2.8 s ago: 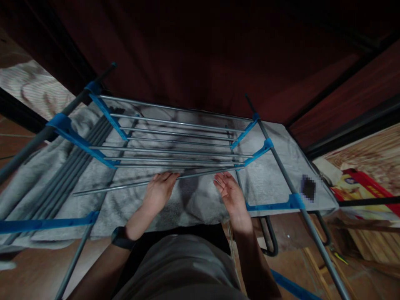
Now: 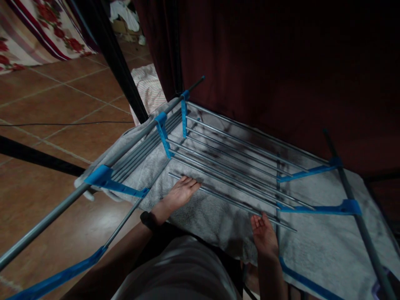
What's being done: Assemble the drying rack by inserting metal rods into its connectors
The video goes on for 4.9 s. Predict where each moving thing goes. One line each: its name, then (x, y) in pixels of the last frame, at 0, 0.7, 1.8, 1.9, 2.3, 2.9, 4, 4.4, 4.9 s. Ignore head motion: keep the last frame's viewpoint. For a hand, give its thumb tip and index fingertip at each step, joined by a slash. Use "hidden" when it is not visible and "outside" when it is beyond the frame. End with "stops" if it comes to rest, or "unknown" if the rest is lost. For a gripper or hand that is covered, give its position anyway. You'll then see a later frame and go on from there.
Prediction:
right hand: (262, 214)/(263, 217) (277, 218)/(277, 218) (291, 224)/(291, 227) (292, 224)/(290, 227) (285, 222)/(285, 225) (265, 217)/(267, 221) (256, 215)/(258, 220) (257, 216)/(258, 217) (259, 216)/(261, 218)

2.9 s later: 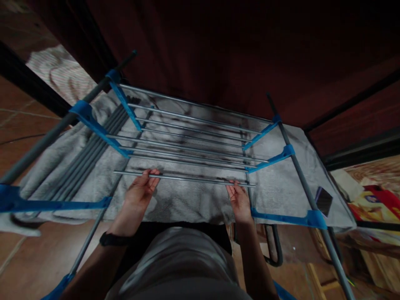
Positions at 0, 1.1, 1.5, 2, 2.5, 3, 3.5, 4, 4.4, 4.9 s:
silver metal rod: (189, 179) (191, 180) (190, 181) (192, 181) (197, 180) (195, 180) (192, 180) (185, 173) (161, 158) (196, 130)
left hand: (151, 172)/(149, 172) (178, 179)/(173, 179) (176, 178)/(170, 181) (172, 176)/(166, 182) (142, 172)/(143, 172) (138, 172)/(136, 173) (169, 174)/(166, 173) (196, 176)/(191, 171) (197, 166)/(189, 154) (184, 155)/(188, 132)
right hand: (235, 184)/(238, 186) (228, 184)/(230, 188) (228, 185)/(230, 186) (230, 185)/(232, 185) (237, 185)/(239, 187) (242, 185)/(243, 184) (234, 184)/(237, 184) (231, 184)/(234, 183) (223, 183)/(222, 182) (221, 187)/(222, 184)

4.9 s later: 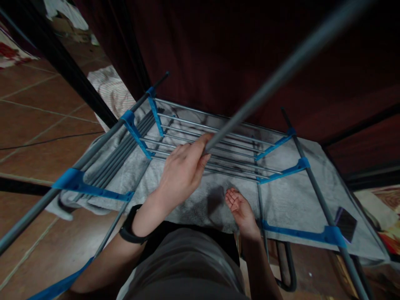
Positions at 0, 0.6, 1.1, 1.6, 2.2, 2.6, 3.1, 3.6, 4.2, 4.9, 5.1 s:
silver metal rod: (219, 137) (202, 175) (193, 179) (200, 184) (205, 181) (209, 181) (212, 181) (211, 180) (208, 182) (211, 186) (215, 187)
left hand: (207, 158)/(212, 138) (196, 179)/(207, 171) (198, 186)/(208, 180) (198, 186)/(207, 182) (188, 182)/(197, 177) (176, 179)/(178, 180) (172, 179)/(175, 178) (162, 176)/(164, 174) (156, 176)/(166, 171) (167, 180)/(174, 178) (172, 181)/(176, 179)
right hand: (232, 194)/(233, 191) (237, 193)/(237, 191) (242, 191)/(242, 189) (249, 193)/(250, 193) (258, 190)/(259, 191) (264, 188)/(265, 191) (271, 186)/(272, 192) (279, 187)/(278, 187) (269, 197)/(271, 197) stops

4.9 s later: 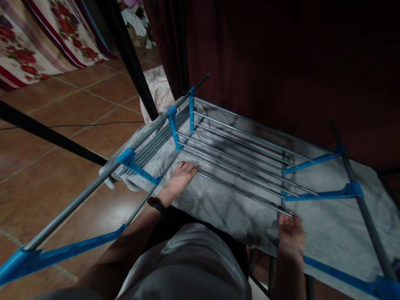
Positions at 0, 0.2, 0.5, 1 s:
left hand: (191, 173)/(197, 172) (195, 175)/(199, 174) (197, 179)/(203, 178) (198, 179)/(206, 176)

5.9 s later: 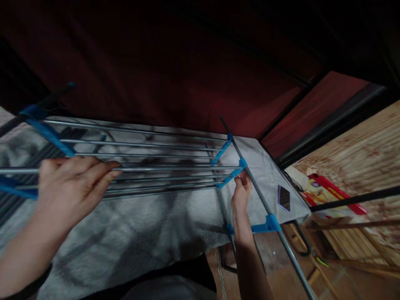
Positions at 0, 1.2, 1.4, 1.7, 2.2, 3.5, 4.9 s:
silver metal rod: hidden (162, 168) (163, 167) (165, 167) (169, 169) stops
right hand: (238, 177)/(239, 170) (168, 186)/(160, 171) (155, 178)/(145, 169) (158, 176)/(145, 169) (157, 175)/(145, 168) (158, 176)/(145, 171) (147, 176)/(148, 174)

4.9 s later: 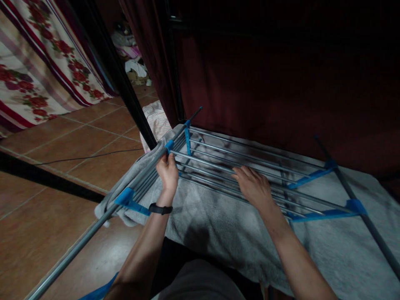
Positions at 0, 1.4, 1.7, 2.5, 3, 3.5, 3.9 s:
silver metal rod: (247, 178) (245, 175) (246, 176) (239, 172) (236, 172) (260, 162) (248, 154)
gray drying rack frame with blue connectors: (231, 188) (231, 188) (231, 187) (230, 185) (230, 184) (246, 177) (236, 170)
right hand: (234, 176)/(233, 174) (235, 176)/(237, 176) (234, 176)/(238, 178) (260, 194)/(253, 183) (325, 210)/(330, 206) (366, 194)/(359, 193) (325, 178)/(320, 179)

